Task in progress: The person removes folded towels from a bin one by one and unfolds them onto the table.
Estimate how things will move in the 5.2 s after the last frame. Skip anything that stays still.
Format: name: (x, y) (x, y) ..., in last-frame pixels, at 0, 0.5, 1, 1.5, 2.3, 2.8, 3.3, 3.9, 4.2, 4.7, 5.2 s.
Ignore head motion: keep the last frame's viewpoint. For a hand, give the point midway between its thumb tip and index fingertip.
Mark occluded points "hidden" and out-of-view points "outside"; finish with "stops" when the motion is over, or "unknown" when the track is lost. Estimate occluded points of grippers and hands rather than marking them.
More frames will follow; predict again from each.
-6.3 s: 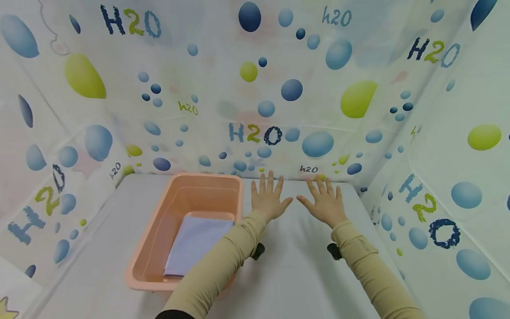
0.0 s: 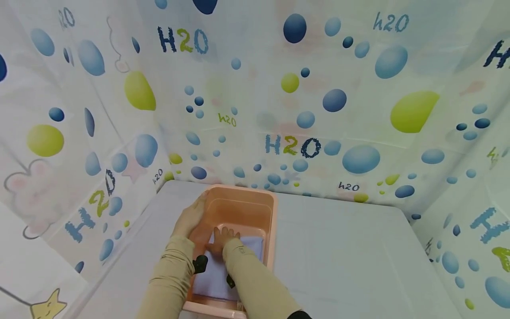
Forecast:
light blue towel: (223, 268) (224, 271) (220, 272) (217, 268) (215, 273) (211, 277) (196, 310) outside outside (246, 299) (243, 310)
right hand: (204, 237) (204, 236) (205, 230) (206, 224) (203, 226) (207, 210) (212, 202) (235, 186) (242, 179) (258, 167) (260, 174)

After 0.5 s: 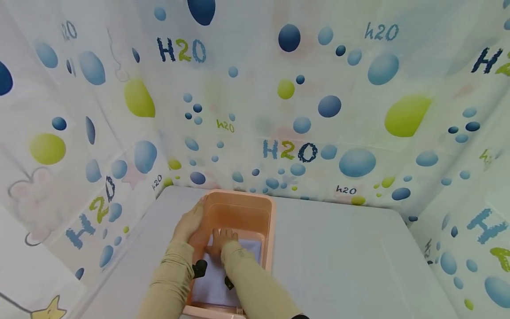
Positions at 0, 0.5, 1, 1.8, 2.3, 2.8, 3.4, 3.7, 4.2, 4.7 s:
light blue towel: (222, 272) (220, 268) (220, 261) (219, 259) (221, 244) (213, 248) (232, 236) (236, 231) (239, 221) (237, 225)
right hand: (203, 240) (204, 234) (205, 228) (202, 230) (206, 214) (210, 206) (233, 190) (240, 183) (255, 171) (257, 178)

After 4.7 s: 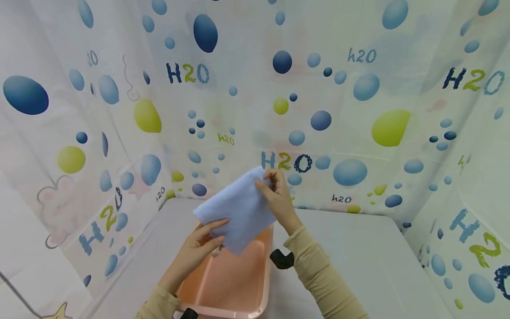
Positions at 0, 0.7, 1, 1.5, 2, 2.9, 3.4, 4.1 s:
light blue towel: (238, 211) (239, 220) (239, 218) (242, 216) (253, 227) (275, 218) (293, 208) (316, 204)
left hand: (220, 229) (220, 223) (219, 216) (227, 207) (237, 213) (240, 222) (259, 215) (290, 206)
right hand: (255, 180) (256, 197) (264, 203) (262, 207) (254, 211) (279, 200) (310, 189) (335, 186)

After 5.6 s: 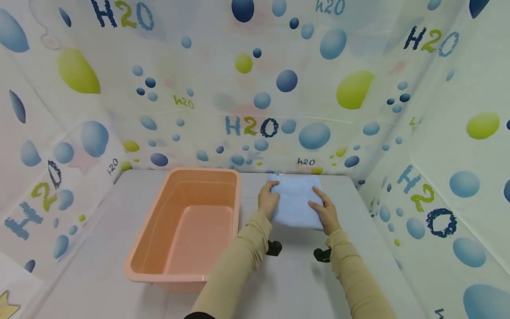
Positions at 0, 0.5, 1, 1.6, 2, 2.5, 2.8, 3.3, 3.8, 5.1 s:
light blue towel: (296, 201) (291, 213) (282, 220) stops
left hand: (270, 190) (267, 204) (259, 212) (256, 216) (254, 216) (247, 216) (245, 218) (243, 218) (244, 218) (260, 227)
right hand: (305, 194) (298, 207) (290, 214) (289, 217) (290, 219) (282, 219) (260, 216) (254, 216) (253, 213) (260, 220)

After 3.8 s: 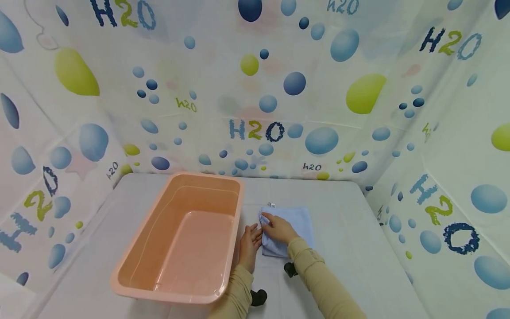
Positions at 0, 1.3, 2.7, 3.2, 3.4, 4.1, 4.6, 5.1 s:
light blue towel: (287, 231) (287, 231) (299, 234) (307, 233) (309, 234) stops
left hand: (247, 226) (263, 235) (262, 235) (262, 235) (263, 236) (262, 235) (265, 228) (266, 236)
right hand: (257, 220) (264, 228) (329, 231) (344, 234) (347, 234) (331, 241) (314, 241) (312, 240)

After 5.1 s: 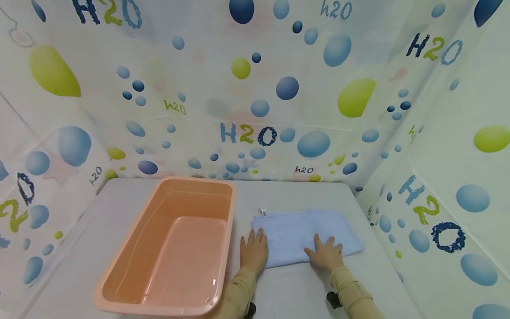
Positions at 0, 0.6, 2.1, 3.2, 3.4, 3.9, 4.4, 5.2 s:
light blue towel: (305, 237) (292, 240) (290, 236) (279, 236) stops
left hand: (259, 240) (262, 266) (260, 249) (269, 275) (264, 259) (254, 237) (252, 239) (251, 241)
right hand: (305, 242) (300, 237) (284, 240) (279, 239) (278, 238) (274, 234) (250, 225) (258, 222)

